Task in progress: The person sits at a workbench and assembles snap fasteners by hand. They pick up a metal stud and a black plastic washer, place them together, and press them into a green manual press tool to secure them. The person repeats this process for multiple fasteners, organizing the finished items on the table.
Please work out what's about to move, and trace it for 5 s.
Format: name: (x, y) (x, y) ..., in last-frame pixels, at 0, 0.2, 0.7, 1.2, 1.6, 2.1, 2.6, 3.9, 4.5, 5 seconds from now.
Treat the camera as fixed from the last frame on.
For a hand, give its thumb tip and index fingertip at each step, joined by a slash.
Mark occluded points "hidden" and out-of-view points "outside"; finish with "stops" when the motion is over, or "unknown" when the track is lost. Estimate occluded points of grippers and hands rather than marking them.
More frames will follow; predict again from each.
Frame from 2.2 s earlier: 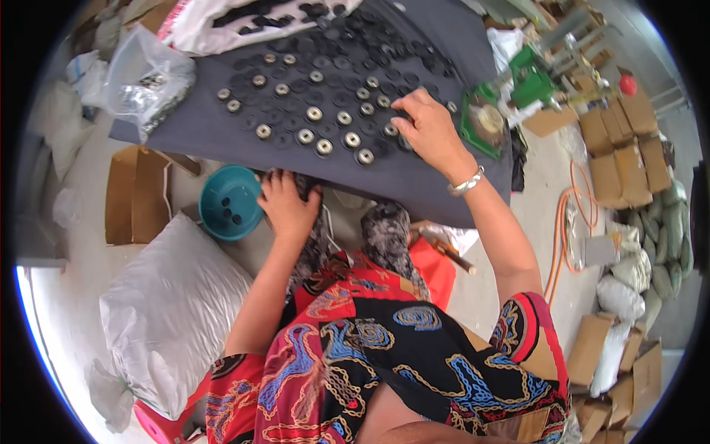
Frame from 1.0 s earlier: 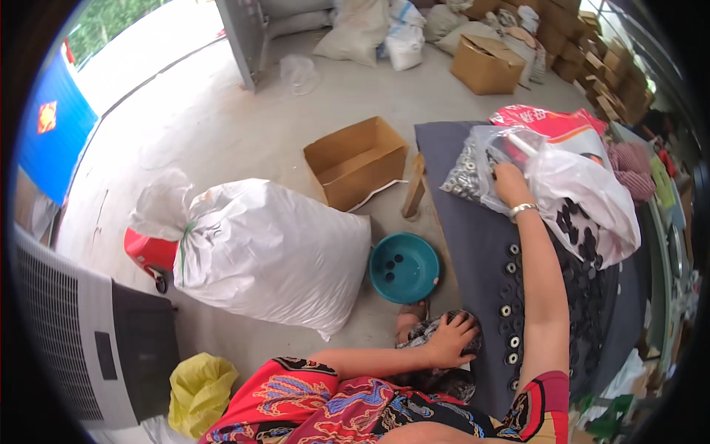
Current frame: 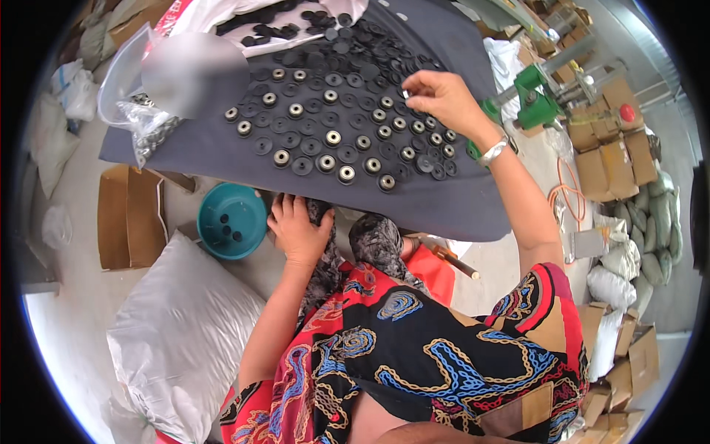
silver metal stud: (406, 94) (419, 123) (409, 137) stops
right hand: (410, 102)/(405, 90) (422, 133)/(419, 121) (413, 144)/(407, 135) (407, 147)/(403, 136) (446, 117)/(444, 110) (456, 126)/(452, 119) (453, 119)/(450, 119) (426, 81)/(439, 81) (434, 86)/(437, 80) (429, 97)/(430, 91)

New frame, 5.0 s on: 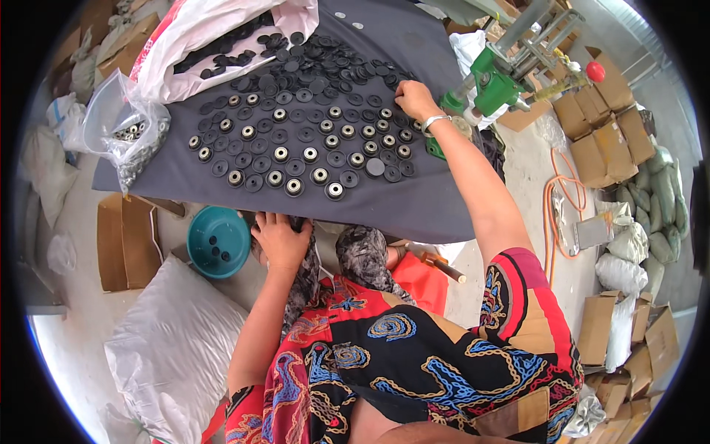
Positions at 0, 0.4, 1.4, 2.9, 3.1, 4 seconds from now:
black plastic washer: (398, 91) (400, 86) (418, 110) hidden hidden hidden
black plastic washer: hidden hidden hidden (395, 93) (396, 93) (406, 116)
right hand: (398, 101)/(398, 95) (404, 93)/(406, 87) (420, 117)/(412, 104) (393, 92)/(391, 88) (396, 96)/(392, 87) (408, 122)/(401, 109)

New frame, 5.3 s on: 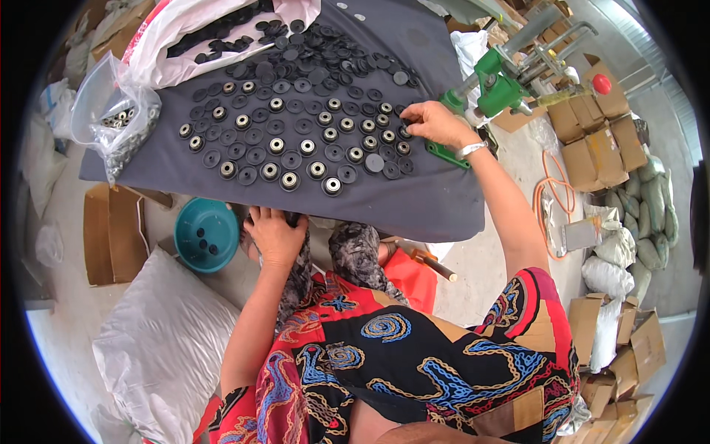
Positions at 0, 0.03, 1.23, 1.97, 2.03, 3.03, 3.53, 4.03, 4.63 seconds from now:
right hand: (408, 131)/(402, 118) (408, 133)/(402, 120) (406, 128)/(402, 116) (403, 109)/(402, 102) (402, 108)/(401, 100) (392, 111)/(386, 98) (390, 98)/(389, 88) (372, 87)/(373, 75) (384, 91)/(380, 86)

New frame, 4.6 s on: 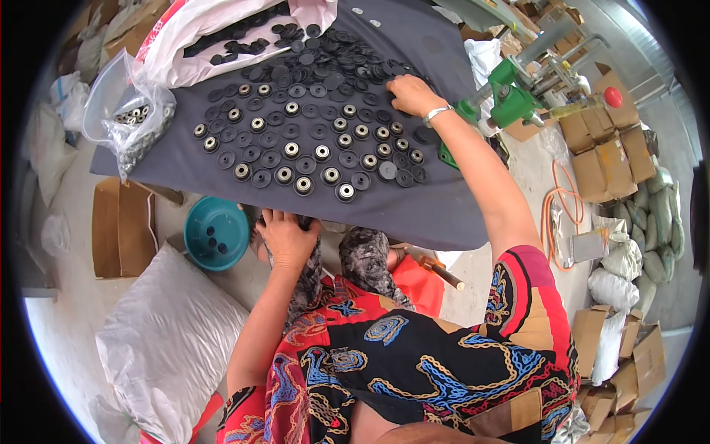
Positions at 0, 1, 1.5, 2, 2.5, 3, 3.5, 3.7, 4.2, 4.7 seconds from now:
silver metal stud: hidden hidden hidden hidden hidden hidden (157, 97) (345, 89) (432, 194) (416, 146)
black plastic washer: (390, 87) (398, 117) hidden hidden hidden hidden hidden hidden hidden hidden
left hand: (313, 223)/(292, 198) (313, 223)/(290, 202) (314, 225)/(292, 202) (323, 221)/(298, 199) (330, 215)/(305, 192) (329, 212)/(304, 189) (317, 223)/(293, 202) stops
right hand: (397, 99)/(394, 93) (399, 126)/(397, 114) (368, 98)/(367, 89) (172, 118)/(169, 113) (167, 103)/(167, 103) (169, 109)/(169, 104) (166, 93)/(167, 89) (350, 94)/(349, 88) (432, 200)/(433, 190) (420, 154)/(420, 145)

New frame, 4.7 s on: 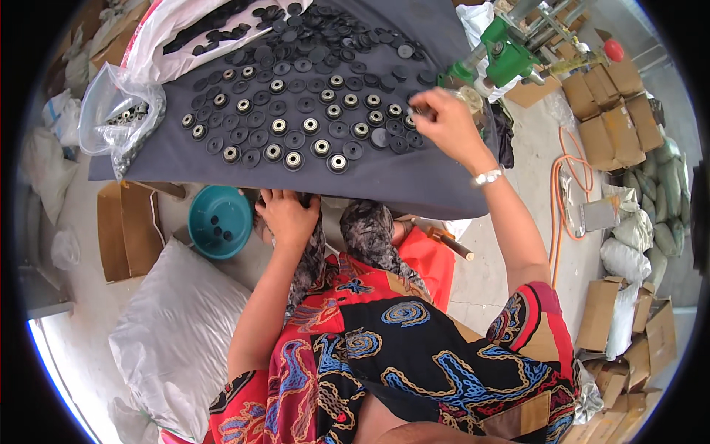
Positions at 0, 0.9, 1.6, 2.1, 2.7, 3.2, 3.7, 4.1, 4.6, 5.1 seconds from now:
silver metal stud: (412, 110) (375, 75) (374, 78) (374, 78) (374, 78) (374, 78) (374, 78) (374, 78) (374, 78) hidden
black washer with metal stud: (395, 110) (395, 110) (395, 110) (372, 98) (374, 90) (440, 148) (448, 159) (449, 157) (395, 79) (372, 72)
right hand: (416, 119)/(417, 110) (378, 80)/(374, 73) (391, 88)/(389, 78) (373, 105)/(377, 93) (376, 95)/(373, 85) (438, 152)/(437, 138) (446, 169)/(451, 153) (447, 167)/(448, 151) (398, 90)/(397, 74) (381, 77)/(371, 68)

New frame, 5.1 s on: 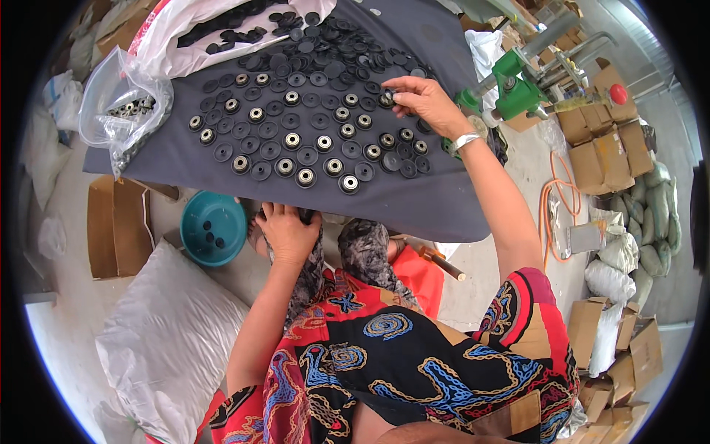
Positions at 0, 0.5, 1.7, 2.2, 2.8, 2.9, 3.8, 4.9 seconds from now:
black plastic washer: hidden hidden hidden (372, 80) (377, 82) (378, 83) (388, 97) (370, 90)
right hand: (392, 99)/(383, 88) (388, 118)/(385, 106) (369, 89)/(377, 82) (370, 90)/(375, 82) (377, 89)/(377, 79) (379, 91)/(378, 82) (388, 101)/(387, 90) (369, 97)/(366, 91)

